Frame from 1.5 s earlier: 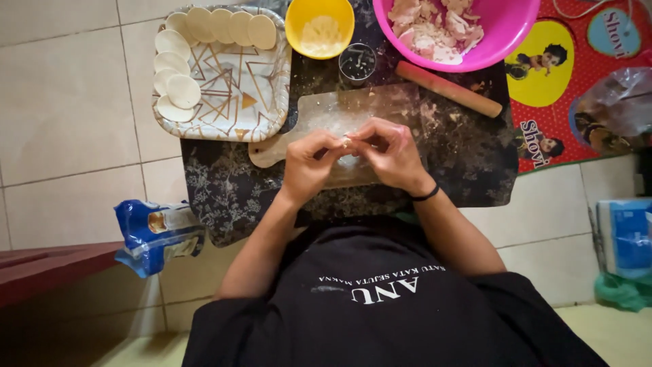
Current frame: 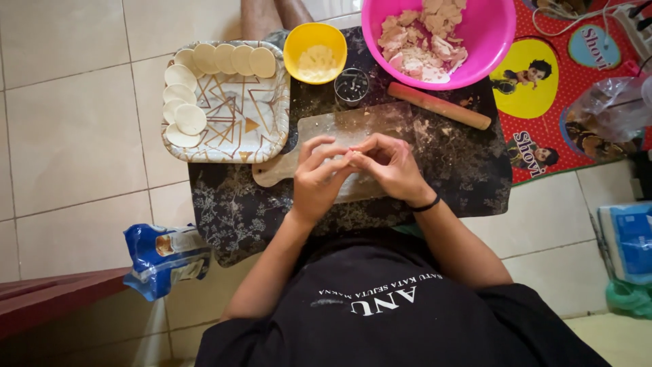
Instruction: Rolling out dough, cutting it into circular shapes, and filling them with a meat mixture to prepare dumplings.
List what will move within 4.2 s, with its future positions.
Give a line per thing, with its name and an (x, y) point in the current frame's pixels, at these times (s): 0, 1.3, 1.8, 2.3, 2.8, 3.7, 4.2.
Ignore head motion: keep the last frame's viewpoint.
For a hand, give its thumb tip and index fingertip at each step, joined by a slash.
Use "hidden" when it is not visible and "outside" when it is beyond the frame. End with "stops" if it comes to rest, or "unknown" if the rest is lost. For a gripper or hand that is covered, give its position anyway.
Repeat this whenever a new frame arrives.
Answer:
small pale dough ball: hidden (358, 165) (357, 163) (358, 164) (357, 164) (348, 153) hidden
left hand: (360, 164)/(355, 155) (363, 173)/(361, 158) (364, 171)/(361, 157) (365, 172)/(363, 155) (360, 171)/(361, 157) (354, 167)/(353, 144) (346, 152)/(343, 145)
right hand: (350, 159)/(351, 151) (425, 78)/(427, 65) (413, 76)/(419, 70) (419, 76)/(422, 73) (442, 50)/(439, 41) (363, 165)/(349, 163) (353, 164)/(351, 169)

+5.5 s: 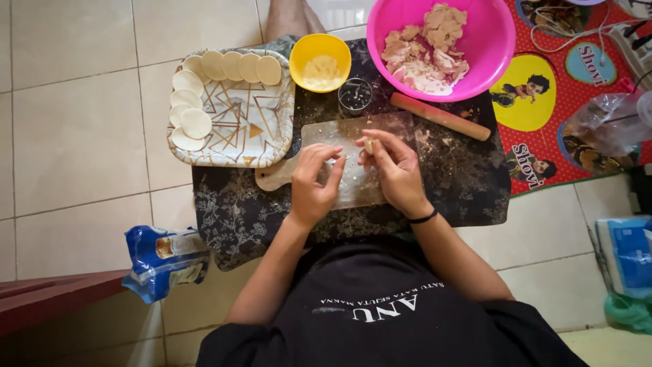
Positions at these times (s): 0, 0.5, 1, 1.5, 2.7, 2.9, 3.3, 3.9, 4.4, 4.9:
small pale dough ball: (369, 146) (367, 149) (365, 153) (372, 161) hidden hidden (369, 151) (367, 151) (363, 157) (368, 153)
right hand: (377, 143)/(366, 130) (380, 143)/(360, 151) (360, 157)/(350, 132) (364, 158)/(355, 168) (377, 139)/(359, 137) (371, 146)/(361, 140) (364, 154)/(357, 136) (362, 152)/(353, 140) (356, 159)/(347, 144) (361, 150)/(349, 144)

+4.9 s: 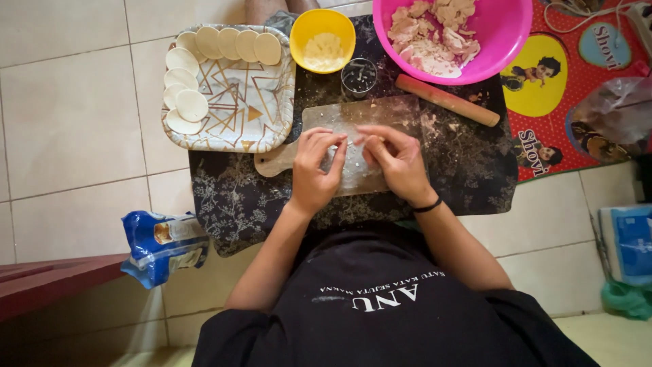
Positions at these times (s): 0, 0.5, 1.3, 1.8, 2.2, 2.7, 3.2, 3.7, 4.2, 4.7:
right hand: (366, 137)/(354, 131) (365, 143)/(356, 134) (374, 135)/(362, 121) (376, 134)/(361, 112) (366, 142)/(366, 114) (367, 143)/(362, 123) (359, 146)/(361, 120) (372, 139)/(361, 127) (361, 147)/(360, 117) (360, 147)/(352, 147)

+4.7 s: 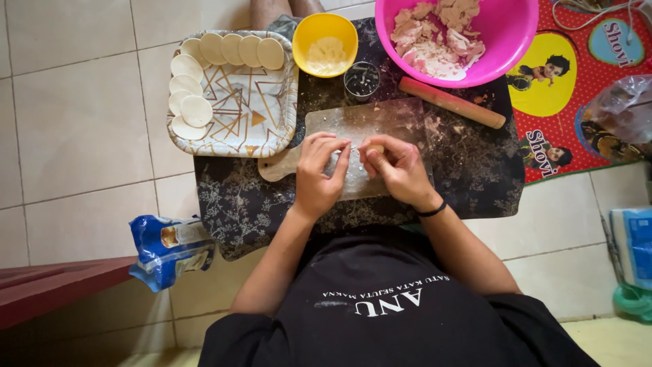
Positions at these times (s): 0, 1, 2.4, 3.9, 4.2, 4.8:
right hand: (363, 150)/(355, 151) (368, 144)/(360, 128) (361, 153)/(355, 146) (369, 139)/(360, 129) (369, 144)/(357, 147) (361, 156)/(352, 135)

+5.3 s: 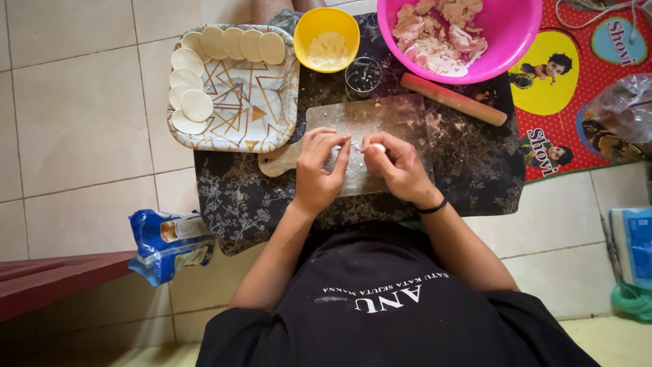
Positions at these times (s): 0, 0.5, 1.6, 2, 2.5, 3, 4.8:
right hand: (367, 148)/(359, 153) (375, 138)/(358, 124) (368, 146)/(361, 147) (368, 141)/(365, 115) (373, 137)/(362, 117) (367, 143)/(361, 136) (390, 130)/(373, 135)

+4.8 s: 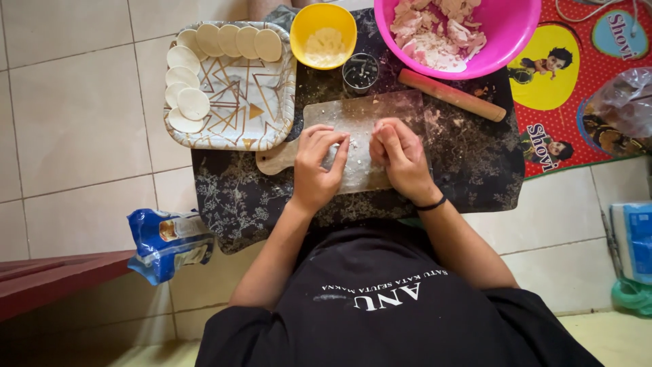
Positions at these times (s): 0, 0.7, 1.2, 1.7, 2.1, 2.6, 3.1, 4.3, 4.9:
left hand: (349, 140)/(349, 135) (349, 141)/(349, 135) (349, 141)/(349, 135) (349, 141)/(349, 136) (349, 140)/(349, 135) (349, 141)/(349, 133) (348, 141)/(349, 131) (349, 143)/(346, 128) (367, 160)/(361, 143)
right hand: (388, 126)/(371, 131) (364, 137)/(356, 129) (370, 133)/(359, 134) (369, 139)/(359, 128) (369, 133)/(356, 123) (361, 145)/(359, 125) (365, 140)/(361, 122) (358, 146)/(351, 128) (356, 157)/(353, 124)

